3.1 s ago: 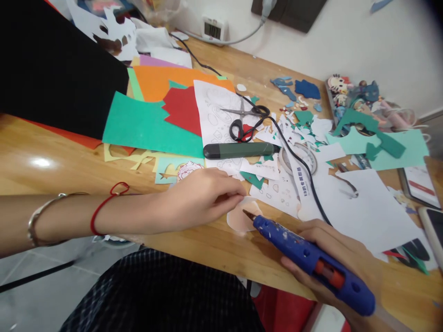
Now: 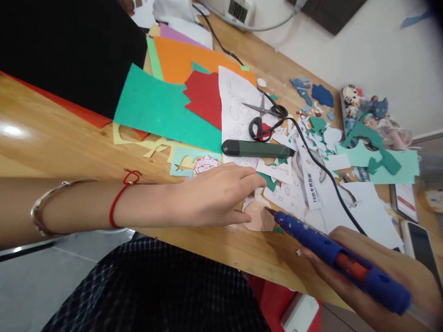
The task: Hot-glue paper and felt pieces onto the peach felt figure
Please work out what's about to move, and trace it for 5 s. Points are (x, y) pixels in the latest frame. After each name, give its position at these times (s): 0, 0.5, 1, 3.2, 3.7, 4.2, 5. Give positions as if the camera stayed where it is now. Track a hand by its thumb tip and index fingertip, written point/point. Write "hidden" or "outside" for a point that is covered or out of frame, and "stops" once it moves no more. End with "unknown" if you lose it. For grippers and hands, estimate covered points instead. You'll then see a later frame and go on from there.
blue hot glue gun: (336, 256) (342, 248) (355, 251) (321, 220) (322, 230) (329, 216) (329, 216)
white felt piece: (258, 196) (258, 195) (258, 195) (265, 190) (272, 202) (272, 206) (260, 204)
left hand: (248, 215)/(264, 189) (248, 214)/(264, 187) (248, 215)/(263, 187) (262, 193)/(272, 184) (262, 194)/(283, 187) (256, 264)/(264, 256) (249, 245)/(260, 237)
right hand: (309, 257)/(339, 270) (311, 246)/(329, 253) (318, 250)/(334, 255) (327, 225)/(331, 202) (308, 217)/(312, 201) (292, 230)/(284, 219) (286, 235)/(268, 223)

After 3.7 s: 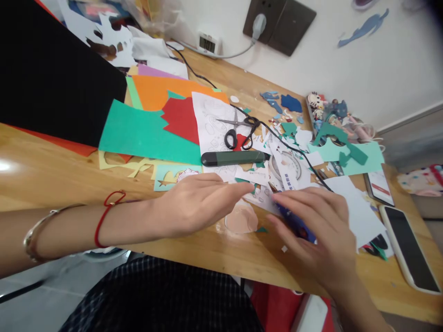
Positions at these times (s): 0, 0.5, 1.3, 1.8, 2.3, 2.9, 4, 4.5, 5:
blue hot glue gun: (299, 224) (302, 210) (302, 210) (302, 210) (302, 210) (302, 210) (302, 210) (293, 221) (330, 243)
peach felt figure: (241, 220) (240, 221) (241, 223) (240, 224) (242, 226) (241, 227) (243, 227) (244, 229) (248, 224)
white felt piece: (242, 203) (247, 207) (238, 207) (239, 206) (242, 207) (243, 207) (245, 213) (245, 215) (247, 210)
left hand: (234, 197)/(250, 188) (233, 262)/(243, 255) (228, 246)/(241, 238) (231, 239)/(241, 225) (233, 238)/(237, 226) (230, 238)/(242, 219) (238, 218)/(249, 209) (240, 213)/(248, 208) (240, 213)/(246, 220)
right hand: (279, 213)/(277, 198) (270, 228)/(260, 218) (265, 233)/(249, 224) unknown

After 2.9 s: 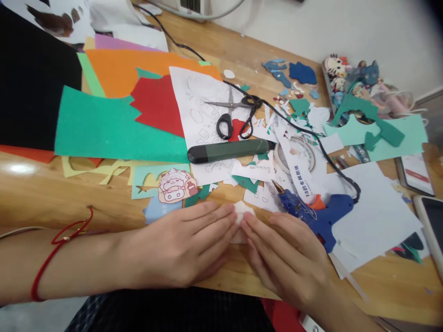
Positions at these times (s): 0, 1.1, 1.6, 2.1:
blue hot glue gun: (318, 218) (318, 218) (305, 224) (355, 257)
white felt piece: (242, 212) (243, 223) (243, 223) (245, 217)
left hand: (226, 252)/(240, 228) (234, 228)/(248, 217) (237, 221)/(248, 213) (236, 223)/(244, 230)
right hand: (251, 241)/(241, 227) (264, 236)/(265, 211) (328, 229)/(303, 208) (360, 259)/(328, 226)

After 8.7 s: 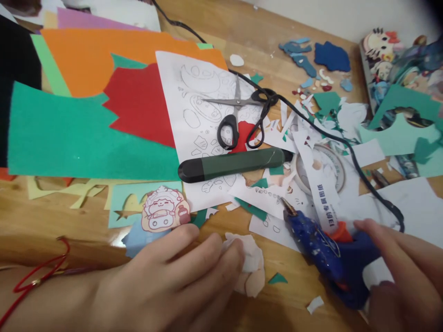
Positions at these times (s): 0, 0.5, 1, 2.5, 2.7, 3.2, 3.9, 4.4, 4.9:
peach felt figure: (251, 279) (244, 281) (251, 281) (247, 282) (245, 287) (242, 291) (257, 266) (254, 280) (254, 277)
white felt piece: (246, 253) (240, 248) (246, 255) (249, 253) (246, 260) (248, 268) (273, 251) (269, 260) (267, 256)
left hand: (219, 283)/(233, 270) (218, 287)/(235, 271) (224, 290)/(240, 276) (253, 280)/(245, 254) (245, 278)/(241, 259) (245, 286)/(248, 269) (225, 254)/(225, 261) (233, 241)/(220, 245) (229, 223)/(239, 223)

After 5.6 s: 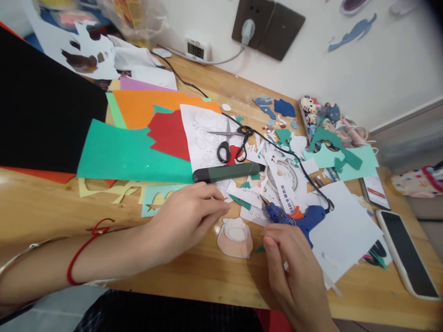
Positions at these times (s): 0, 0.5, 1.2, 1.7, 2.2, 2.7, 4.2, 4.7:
left hand: (225, 209)/(232, 212) (234, 227)/(232, 234) (229, 222)/(229, 230) (227, 213)/(224, 221) (228, 210)/(230, 218) (227, 224)/(208, 233) (233, 230)/(228, 229) (233, 229)/(226, 234)
right hand: (267, 240)/(260, 245) (249, 221)/(239, 217) (372, 165)/(368, 172) (255, 203)/(251, 191) (255, 188)/(253, 193) (237, 229)/(234, 226) (245, 243)/(240, 229) (252, 248)/(240, 231)

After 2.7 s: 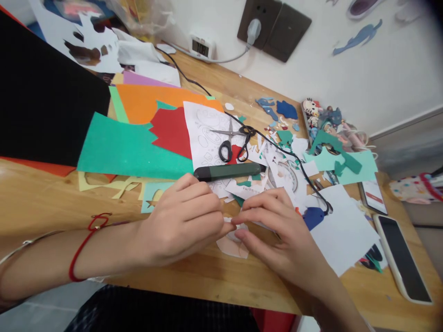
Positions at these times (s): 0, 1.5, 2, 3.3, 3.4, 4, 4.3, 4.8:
blue hot glue gun: (311, 219) (311, 219) (311, 219) (311, 219) (311, 219) (311, 219) (294, 235) (294, 238)
peach felt figure: (233, 245) (233, 245) (235, 244) (238, 249) (239, 250) (238, 257) stops
white felt piece: (235, 231) (236, 229) (236, 226) (239, 234) (239, 234) (237, 241) stops
left hand: (227, 223)/(209, 232) (232, 229)/(227, 229) (233, 228)/(225, 233) (231, 237)/(231, 242) (233, 238)/(232, 237) (229, 241)/(251, 219) (233, 253)/(246, 228) (177, 202)/(187, 197)
right hand: (238, 229)/(234, 226) (244, 243)/(240, 229) (251, 248)/(239, 231) (334, 167)/(326, 183) (330, 169)/(333, 162) (320, 239)/(309, 209) (314, 241)/(286, 214) (303, 237)/(286, 217)

